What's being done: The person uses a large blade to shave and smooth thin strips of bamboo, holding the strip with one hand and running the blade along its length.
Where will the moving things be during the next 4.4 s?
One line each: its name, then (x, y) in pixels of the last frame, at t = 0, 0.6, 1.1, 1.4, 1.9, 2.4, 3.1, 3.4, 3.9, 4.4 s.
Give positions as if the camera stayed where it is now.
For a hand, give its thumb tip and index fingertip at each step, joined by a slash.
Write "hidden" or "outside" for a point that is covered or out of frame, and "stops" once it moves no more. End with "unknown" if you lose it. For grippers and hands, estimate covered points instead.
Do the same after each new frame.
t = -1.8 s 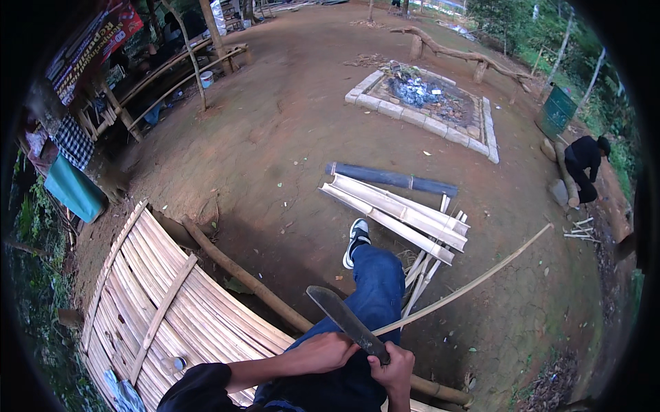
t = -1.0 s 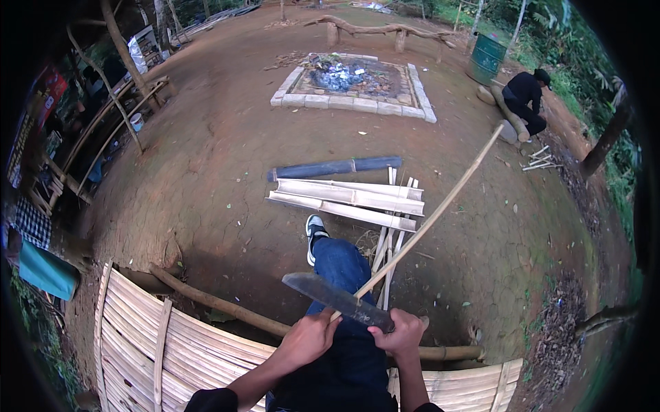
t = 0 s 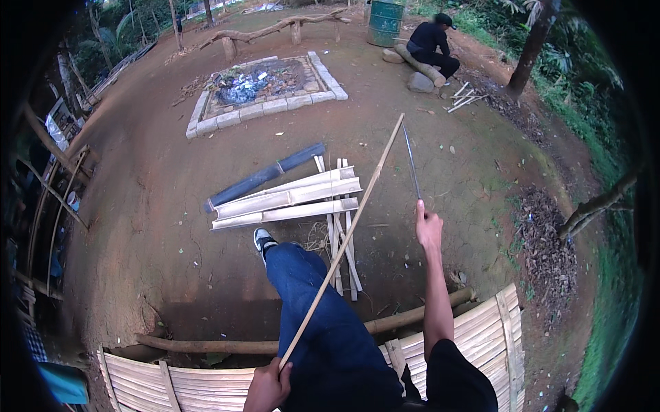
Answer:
large dark machete: (414, 171) (314, 261) (260, 348) (267, 343) (397, 202) (318, 275) (371, 209) (284, 303) (331, 246) (310, 261)
long thin bamboo strip: (346, 241) (361, 216) (358, 209) (358, 207) (305, 214) (331, 207) (333, 226) (363, 232) (336, 228) (339, 226)
left hand: (291, 363)/(286, 364) (297, 323)/(298, 330) (291, 324)/(303, 332) (294, 324)/(305, 331) (262, 331)/(285, 343) (280, 314)/(302, 324) (278, 340)/(287, 351) (302, 331)/(311, 340) (286, 337)/(303, 350) (286, 332)/(300, 344)
right hand: (416, 205)/(417, 224) (347, 290)/(360, 289) (307, 354)/(328, 335) (310, 347)/(339, 327) (401, 243)/(408, 258) (347, 307)/(361, 302) (377, 256)/(384, 267) (327, 321)/(349, 312) (347, 295)/(363, 294) (334, 301)/(356, 297)

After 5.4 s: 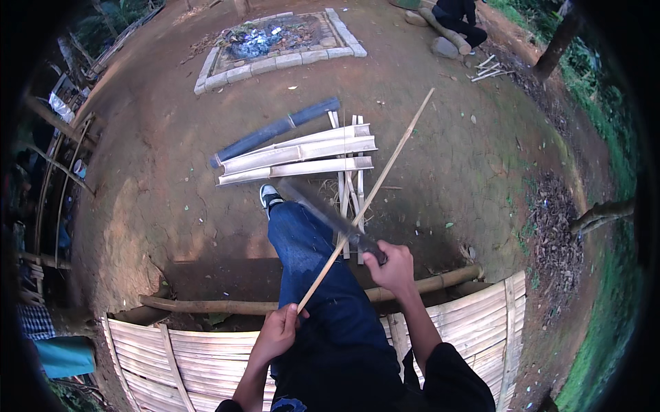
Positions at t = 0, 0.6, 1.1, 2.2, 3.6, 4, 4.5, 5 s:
large dark machete: (333, 219) (338, 237) (337, 217) (390, 179) (313, 248) (298, 269) (328, 215) (350, 192)
long thin bamboo strip: (368, 202) (381, 193) (369, 197) (371, 203) (355, 178) (364, 176) (361, 181) (361, 192)
left hand: (295, 303)/(306, 318) (307, 299)/(319, 312) (309, 298)/(317, 310) (300, 307)/(310, 317) (291, 292)/(299, 298) (293, 288)/(300, 292) (299, 293)/(307, 299) (297, 302)/(306, 309)
right hand: (356, 261)/(376, 260) (355, 275)/(380, 269) (351, 262)/(370, 263) (393, 227)/(403, 235) (340, 278)/(361, 270) (333, 286)/(361, 273) (343, 261)/(367, 262) (358, 246)/(378, 248)

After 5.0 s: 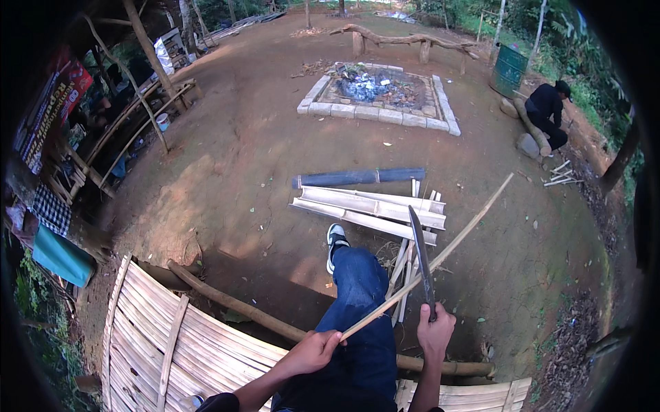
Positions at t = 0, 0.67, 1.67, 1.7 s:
large dark machete: (423, 261) (356, 307) (333, 302) (348, 289)
long thin bamboo strip: (434, 264) (441, 258) (441, 248) (439, 248)
right hand: (413, 307)/(426, 316) (376, 338)/(399, 337) (368, 328)/(396, 325) (378, 320)/(403, 320)

